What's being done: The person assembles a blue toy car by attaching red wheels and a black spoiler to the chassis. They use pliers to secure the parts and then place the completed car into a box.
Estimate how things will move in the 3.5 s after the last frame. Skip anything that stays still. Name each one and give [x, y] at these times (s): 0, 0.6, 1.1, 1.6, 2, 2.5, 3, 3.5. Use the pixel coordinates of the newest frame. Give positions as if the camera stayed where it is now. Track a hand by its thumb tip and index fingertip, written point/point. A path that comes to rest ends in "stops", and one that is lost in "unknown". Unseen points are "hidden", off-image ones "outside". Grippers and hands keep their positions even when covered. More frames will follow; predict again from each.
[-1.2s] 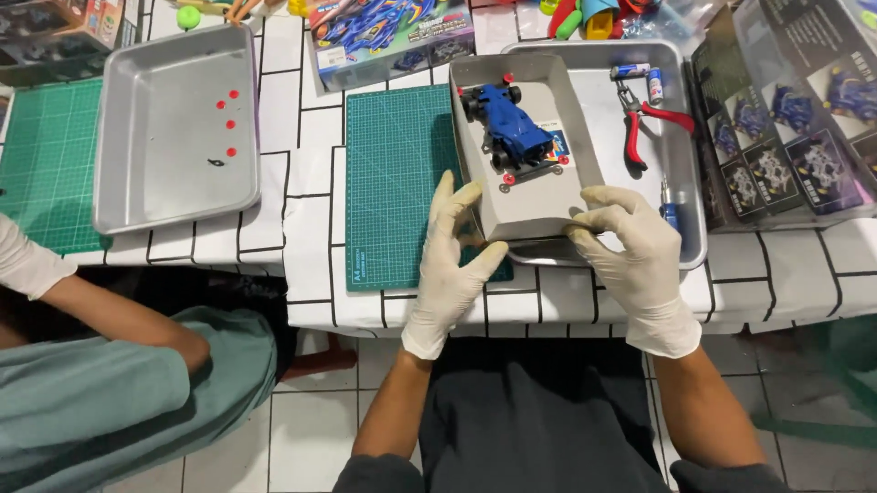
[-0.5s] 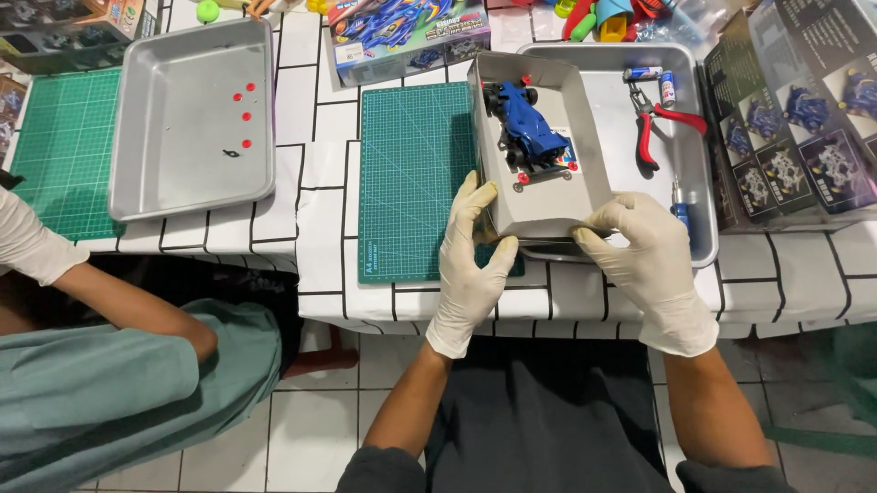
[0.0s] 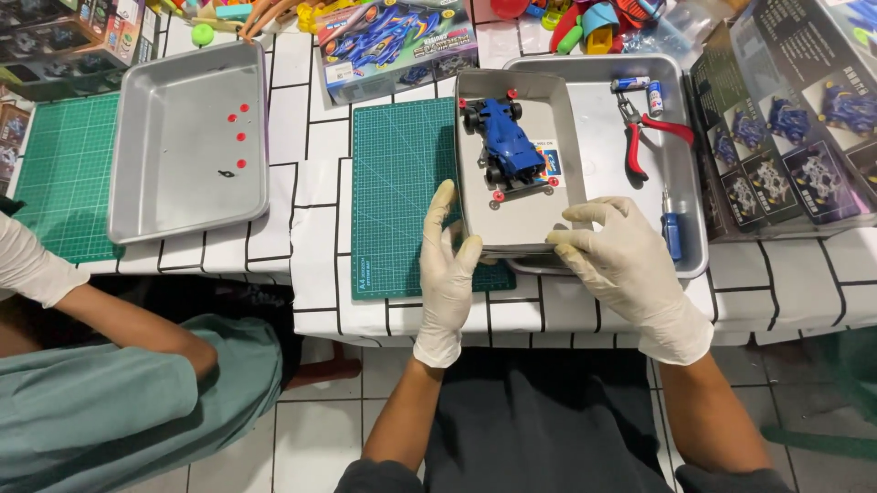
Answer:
open gray cardboard box: [518, 163] [544, 152] [589, 166] [587, 192] [582, 194] [582, 194] [592, 192] [608, 154]
blue toy car: [508, 144] [533, 131] [585, 176] [580, 187] [563, 169] [561, 162] [567, 161] [580, 133]
left hand: [477, 233]/[448, 188] [491, 245]/[458, 195] [533, 260]/[500, 207] [521, 274]/[500, 219] [522, 276]/[498, 222] [520, 276]/[497, 227] [523, 274]/[502, 224] [543, 238]/[519, 194]
right hand: [560, 245]/[555, 240] [602, 237]/[620, 175] [651, 255]/[668, 195] [613, 240]/[612, 173] [565, 216]/[569, 156] [564, 212]/[561, 151] [591, 214]/[576, 155] [594, 181]/[585, 129]

